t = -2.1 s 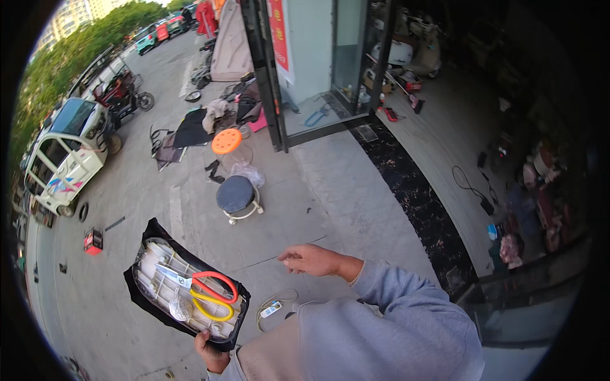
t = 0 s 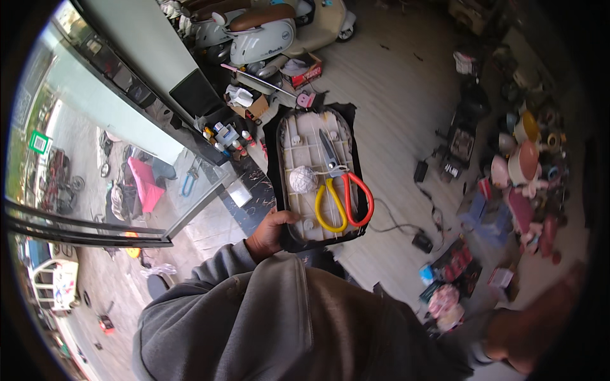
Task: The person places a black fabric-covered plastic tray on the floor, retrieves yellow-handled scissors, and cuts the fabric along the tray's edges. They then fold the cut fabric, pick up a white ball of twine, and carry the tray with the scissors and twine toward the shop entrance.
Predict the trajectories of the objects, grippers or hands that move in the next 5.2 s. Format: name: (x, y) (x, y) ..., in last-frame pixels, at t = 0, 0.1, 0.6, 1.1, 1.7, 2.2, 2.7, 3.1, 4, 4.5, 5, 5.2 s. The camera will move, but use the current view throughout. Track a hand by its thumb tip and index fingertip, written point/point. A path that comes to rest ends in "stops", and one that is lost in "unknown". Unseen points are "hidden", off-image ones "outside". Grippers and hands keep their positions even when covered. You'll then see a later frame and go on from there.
black fabric-covered plastic tray: (315, 176) (330, 153) (354, 92) (350, 125) (334, 152) (333, 148) (334, 151) stops
scissors with yellow and red handles: (339, 183) (339, 183) (372, 105) (393, 121) (364, 133) (359, 133) stops
white ball of twine: (303, 179) (303, 179) (303, 179) (303, 179) (303, 179) (336, 135) (345, 123) stops
left hand: (292, 218)/(307, 207) (313, 199)/(325, 183) (355, 123)/(356, 114) (358, 144)/(355, 139) (344, 164)/(342, 161) (342, 163)/(337, 165) (334, 162)/(332, 164) (336, 162)/(336, 165) (334, 159)/(335, 164) (334, 160)/(334, 165) (348, 167)/(348, 174) (350, 170)/(350, 176)

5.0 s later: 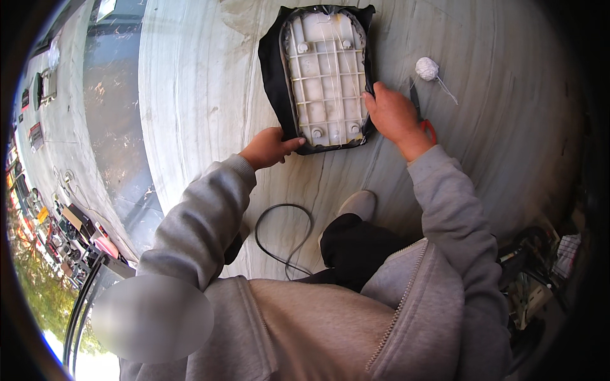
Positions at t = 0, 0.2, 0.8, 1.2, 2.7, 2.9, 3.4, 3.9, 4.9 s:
black fabric-covered plastic tray: (324, 78) (323, 80) (324, 84) (334, 92) (300, 213) (308, 204) (314, 194) (306, 200) (254, 105)
left hand: (304, 140)/(291, 147) (301, 148)/(290, 155) (299, 152)/(300, 160) (287, 140)/(281, 139) (242, 46)/(268, 73) (235, 62)/(276, 72) (255, 66)/(267, 78) (253, 69)/(274, 75) (309, 138)/(304, 133)
right hand: (363, 94)/(379, 97) (361, 101)/(380, 99) (351, 112)/(369, 116) (362, 103)/(364, 106) (361, 81)/(346, 81) (367, 78)/(352, 81) (379, 72)/(356, 76) (375, 73)/(348, 81) (439, 92)/(444, 88)

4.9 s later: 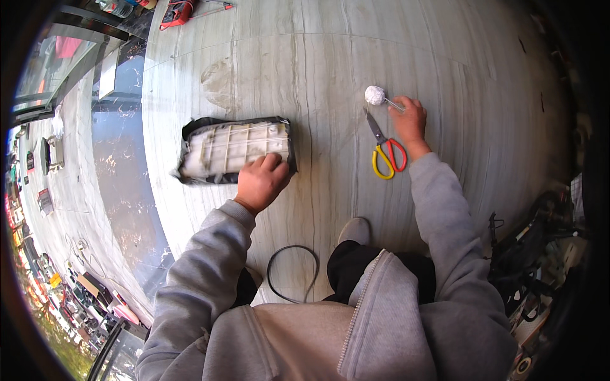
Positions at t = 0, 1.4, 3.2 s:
black fabric-covered plastic tray: (235, 150) (228, 178) (228, 178)
white ball of twine: (375, 95) (295, 124) (216, 132)
left hand: (290, 174)/(284, 171) (273, 141)/(265, 124) (185, 135)/(210, 114)
right hand: (393, 105)/(397, 99) (296, 136)/(294, 107) (393, 85)/(392, 87)

